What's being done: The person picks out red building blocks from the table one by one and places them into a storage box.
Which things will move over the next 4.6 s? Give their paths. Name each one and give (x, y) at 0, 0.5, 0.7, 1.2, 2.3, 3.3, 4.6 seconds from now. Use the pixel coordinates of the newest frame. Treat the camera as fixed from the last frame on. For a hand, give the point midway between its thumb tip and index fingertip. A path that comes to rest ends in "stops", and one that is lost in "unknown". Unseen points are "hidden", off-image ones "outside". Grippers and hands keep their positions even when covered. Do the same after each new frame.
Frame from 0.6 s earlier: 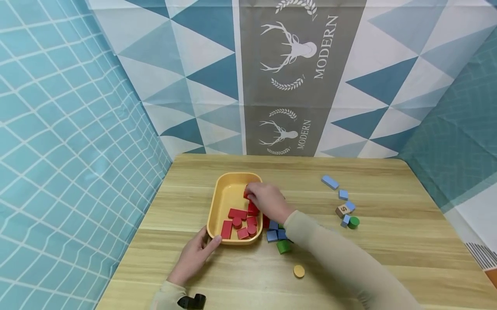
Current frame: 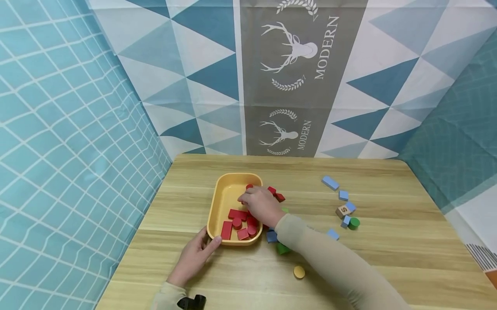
small red block: (280, 197) (280, 197) (280, 197) (280, 197) (259, 182) (244, 201) (245, 200)
right hand: (236, 204) (238, 208) (239, 207) (268, 186) (258, 184) (244, 202) (260, 182)

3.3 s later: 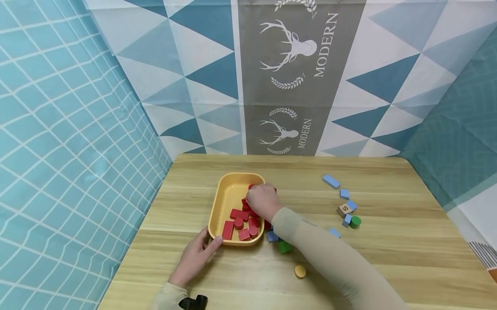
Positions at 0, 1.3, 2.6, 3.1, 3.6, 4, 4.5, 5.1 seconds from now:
red cube block: hidden (269, 193) (242, 189) stops
red cube block: (268, 201) (268, 201) (268, 201) (268, 201) (268, 201) (268, 201) (268, 202) (279, 194)
right hand: (245, 202) (261, 182) (238, 192) (240, 192) (250, 183) (276, 193) (265, 204) (275, 194)

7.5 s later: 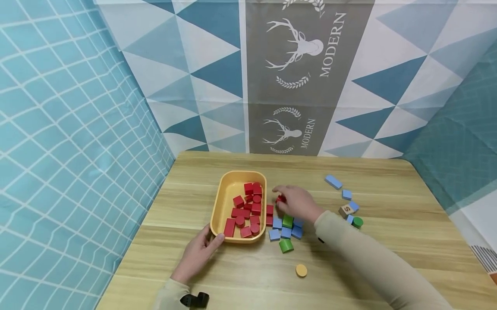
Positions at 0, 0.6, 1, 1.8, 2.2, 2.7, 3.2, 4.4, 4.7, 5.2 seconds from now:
red cylinder block: (281, 199) (233, 206) (222, 217) (222, 212) (222, 216) (223, 219) stops
red cube block: (269, 209) (269, 209) (269, 209) (269, 209) (269, 209) (269, 209) hidden (237, 193) (227, 206) (228, 206)
right hand: (270, 198) (228, 209) (217, 223) (218, 217) (219, 218) (220, 225) (240, 196) (234, 195) (222, 209) (224, 214)

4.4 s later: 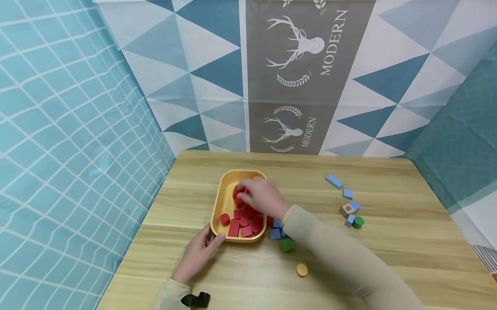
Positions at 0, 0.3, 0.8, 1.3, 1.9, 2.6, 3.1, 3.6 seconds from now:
red cube block: (238, 193) (228, 206) stops
red cube block: (269, 220) (269, 220) (269, 220) (269, 220) (269, 220) (270, 219) (272, 198) (238, 186)
right hand: (234, 194) (223, 209) (224, 213) (227, 212) (269, 198) (264, 226) (270, 204) (238, 189)

